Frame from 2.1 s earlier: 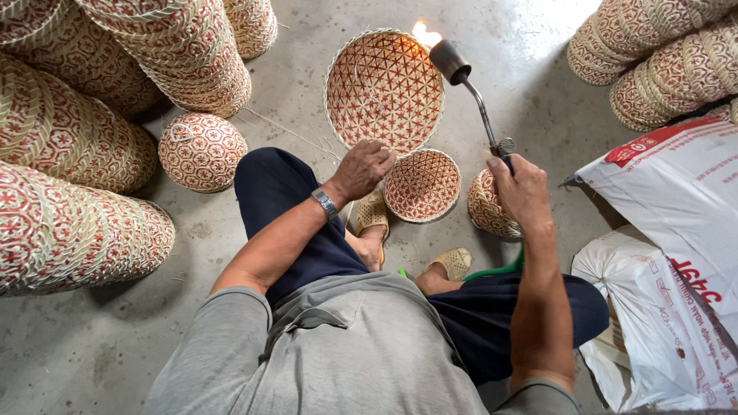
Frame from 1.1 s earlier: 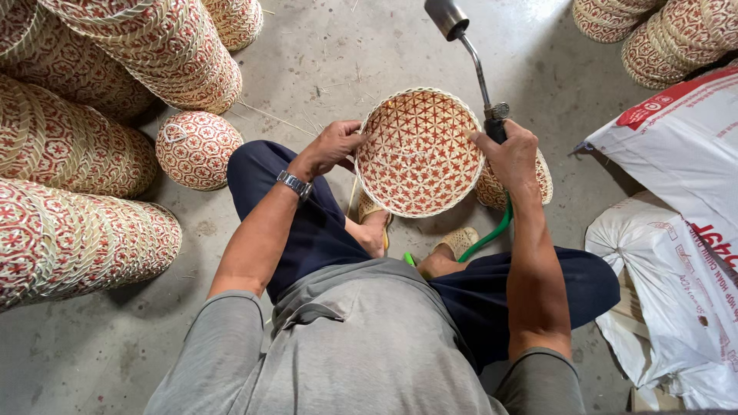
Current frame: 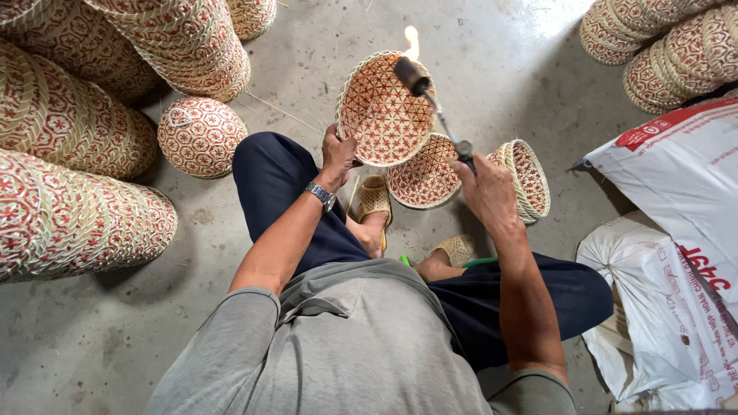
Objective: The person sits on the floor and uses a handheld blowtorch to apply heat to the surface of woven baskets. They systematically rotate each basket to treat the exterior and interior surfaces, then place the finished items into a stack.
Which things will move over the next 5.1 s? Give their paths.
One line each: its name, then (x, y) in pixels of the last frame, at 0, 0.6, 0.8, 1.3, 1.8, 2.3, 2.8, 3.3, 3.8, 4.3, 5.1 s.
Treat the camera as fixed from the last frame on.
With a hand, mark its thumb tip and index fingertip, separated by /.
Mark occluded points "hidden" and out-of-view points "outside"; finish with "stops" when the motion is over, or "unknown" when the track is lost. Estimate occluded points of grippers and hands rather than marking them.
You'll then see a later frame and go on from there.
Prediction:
gas blowtorch with green hose: (443, 121) (457, 133) (450, 111) (453, 136) (430, 148) (432, 133) (443, 139) (458, 138) (419, 144) (420, 177) (456, 140)
red and cream woven basket: (386, 108) (372, 95) (378, 94) (361, 70) (366, 63) (391, 76) (402, 84) (397, 96) (402, 118) (407, 160) (313, 104)
left hand: (355, 138)/(348, 123) (346, 130)/(338, 117) (351, 132)/(341, 116) (343, 120)/(332, 106) (342, 108)/(328, 94) (355, 123)/(349, 112) (361, 123)/(363, 116) (352, 119)/(337, 102) (365, 129)/(364, 108) (366, 193)/(375, 138) (340, 109)/(332, 88)
right hand: (454, 164)/(469, 175) (468, 172)/(484, 178) (457, 155)/(475, 162) (465, 177)/(481, 183) (451, 184)/(466, 196) (449, 172)/(460, 179) (453, 172)/(469, 181) (466, 173)/(483, 189) (435, 177)/(454, 182) (445, 199)/(460, 202) (474, 173)/(484, 188)

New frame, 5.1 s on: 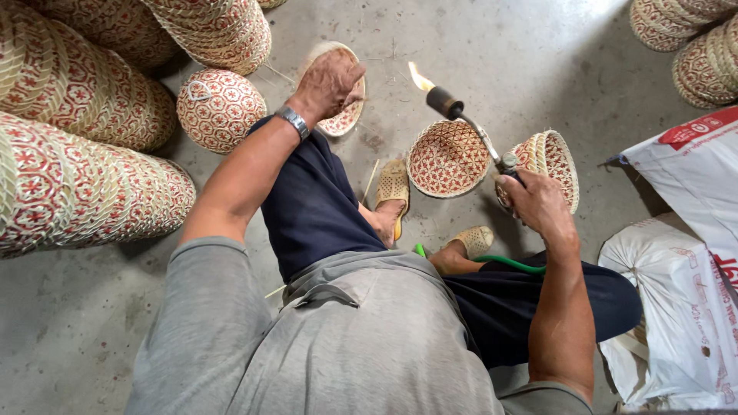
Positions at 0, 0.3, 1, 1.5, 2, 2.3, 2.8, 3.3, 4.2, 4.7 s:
gas blowtorch with green hose: (484, 138) (536, 113) (541, 127) (536, 125) (455, 103) (507, 99) (505, 109) (503, 103) (468, 95) (530, 60)
red and cream woven basket: (333, 89) (297, 65) (299, 87) (297, 73) (365, 29) (380, 40) (385, 9) (379, 3) (415, 1) (408, 6)
left hand: (361, 95)/(354, 73) (329, 103)/(335, 89) (320, 126)/(317, 121) (306, 107)/(306, 105) (338, 23)/(343, 5) (341, 12)/(352, 7) (327, 20)/(343, 13) (387, 62)/(392, 53) (369, 92)/(371, 83) (374, 104)/(374, 94)
right hand: (501, 175)/(510, 192) (542, 158)/(534, 171) (538, 171)/(532, 188) (534, 171)/(528, 187) (489, 150)/(493, 171) (525, 146)/(528, 171) (522, 158)/(525, 181) (523, 157)/(529, 168) (494, 137)/(512, 145) (536, 114)/(544, 137)

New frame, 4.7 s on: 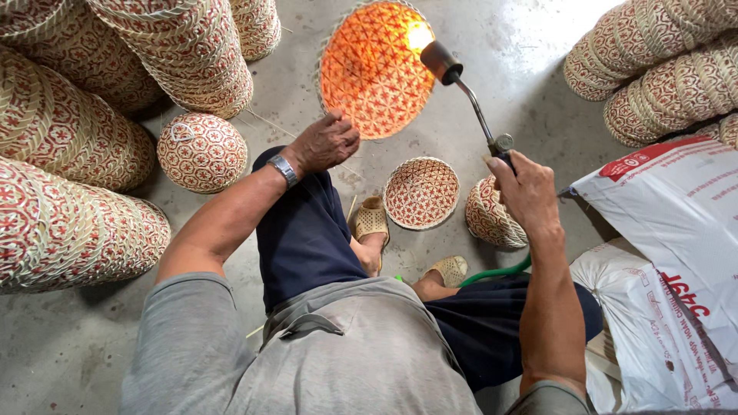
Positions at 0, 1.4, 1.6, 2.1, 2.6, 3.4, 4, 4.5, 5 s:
gas blowtorch with green hose: (482, 114) (482, 139) (482, 138) (476, 140) (472, 138) (526, 130) (558, 136) (538, 137) (492, 152)
red and cream woven basket: (377, 69) (187, 133) (188, 138) (191, 137) (189, 136) (200, 141) stops
red and cream woven basket: (421, 193) (421, 193) (421, 193) (421, 193) (421, 193) (421, 193) (416, 188) (403, 148) (406, 103)
left hand: (349, 149)/(349, 140) (150, 164)/(151, 158) (149, 165)/(150, 170) (208, 136)/(180, 116) (194, 131)/(163, 119) (405, 159)/(403, 128) (411, 143)/(413, 161) (409, 133)/(416, 136) (382, 84)/(382, 94)
right hand: (492, 158)/(500, 177) (487, 182)/(490, 203) (487, 183)/(491, 202) (483, 188)/(486, 205) (479, 185)/(481, 201) (520, 169)/(515, 189) (538, 180)/(534, 190) (522, 183)/(522, 199) (499, 192)/(495, 200)

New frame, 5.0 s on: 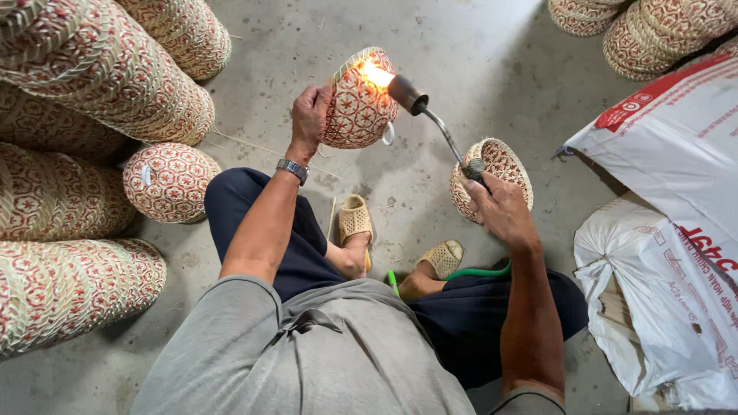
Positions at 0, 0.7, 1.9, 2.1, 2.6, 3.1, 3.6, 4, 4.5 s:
gas blowtorch with green hose: (450, 141) (433, 142) (421, 150) (417, 150) (425, 141) (408, 142) (397, 161) (428, 150) (429, 136)
red and cream woven basket: (359, 100) (296, 87) (295, 66) (294, 66) (296, 70) (325, 97) (313, 95) (304, 90) (296, 96)
left hand: (327, 87)/(332, 97) (224, 73)/(241, 79) (236, 84)/(254, 72) (239, 81)/(255, 77) (249, 79)/(264, 92) (299, 108)/(306, 109) (272, 103)/(284, 92) (251, 104)/(259, 98) (313, 131)/(312, 120)
right hand: (465, 182)/(464, 190) (460, 186)/(465, 205) (443, 191)/(449, 211) (442, 192)/(447, 210) (450, 181)/(456, 201) (434, 181)/(442, 195) (431, 196)/(445, 208) (455, 186)/(458, 203) (457, 172)/(466, 191)

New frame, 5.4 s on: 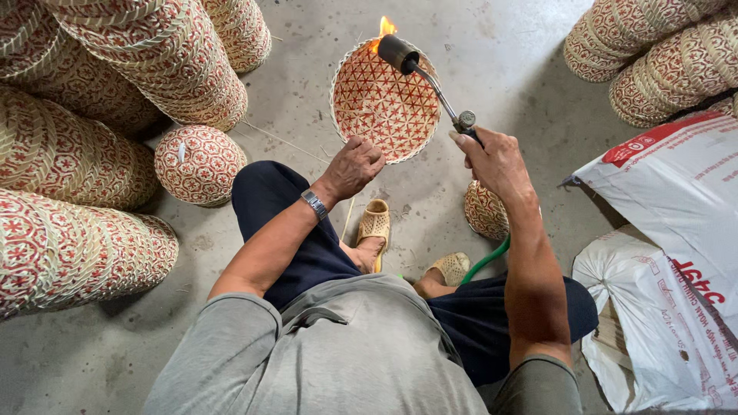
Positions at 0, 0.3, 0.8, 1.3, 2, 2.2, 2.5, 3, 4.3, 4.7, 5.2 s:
gas blowtorch with green hose: (443, 98) (448, 104) (470, 100) (490, 106) (431, 158) (429, 146) (440, 140) (457, 149) (431, 172) (427, 170) (413, 170)
red and cream woven basket: (384, 101) (381, 102) (381, 107) (421, 163) (401, 143) (397, 140) (385, 135) (374, 123) (349, 88) (356, 88) (377, 96)
left hand: (375, 169)/(383, 156) (374, 170)/(378, 161) (389, 177)/(397, 165) (420, 174)/(410, 136) (361, 143)/(364, 142) (360, 144)/(361, 140) (349, 143)/(351, 140) (339, 144)/(337, 131) (325, 123)/(326, 121) (328, 127)/(329, 123) (344, 138)/(346, 132)
right hand: (459, 135)/(468, 156) (460, 141)/(471, 161) (452, 152)/(465, 165) (467, 157)/(483, 166) (456, 190)/(466, 196) (442, 186)/(455, 187) (450, 180)/(465, 188) (466, 187)/(479, 193) (455, 206)/(463, 206) (448, 206)/(459, 209) (436, 200)/(448, 208)

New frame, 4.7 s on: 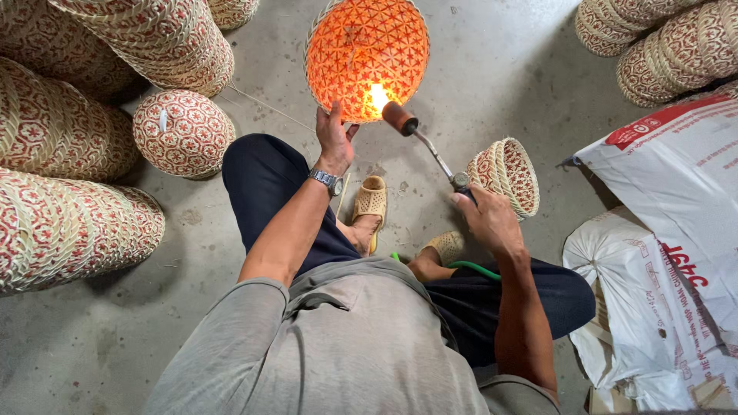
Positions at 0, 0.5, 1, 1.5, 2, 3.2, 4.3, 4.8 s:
gas blowtorch with green hose: (438, 156) (423, 154) (434, 130) (433, 153) (462, 126) (460, 124) (445, 118) (509, 136)
red and cream woven basket: (367, 60) (389, 71) (404, 88) (391, 84) (385, 84) (408, 110) (393, 114) (385, 166)
left hand: (334, 101)/(335, 96) (350, 114)/(353, 107) (360, 122)/(366, 117) (352, 123)/(353, 114) (350, 120)/(353, 115) (365, 116)/(367, 124) (352, 128)/(343, 97) (360, 172)/(364, 171)
right hand: (457, 195)/(468, 199) (446, 188)/(457, 197) (445, 172)/(458, 181) (449, 186)/(464, 192) (464, 171)/(476, 181) (464, 166)/(478, 174) (458, 160)/(466, 174) (507, 177)/(502, 192)

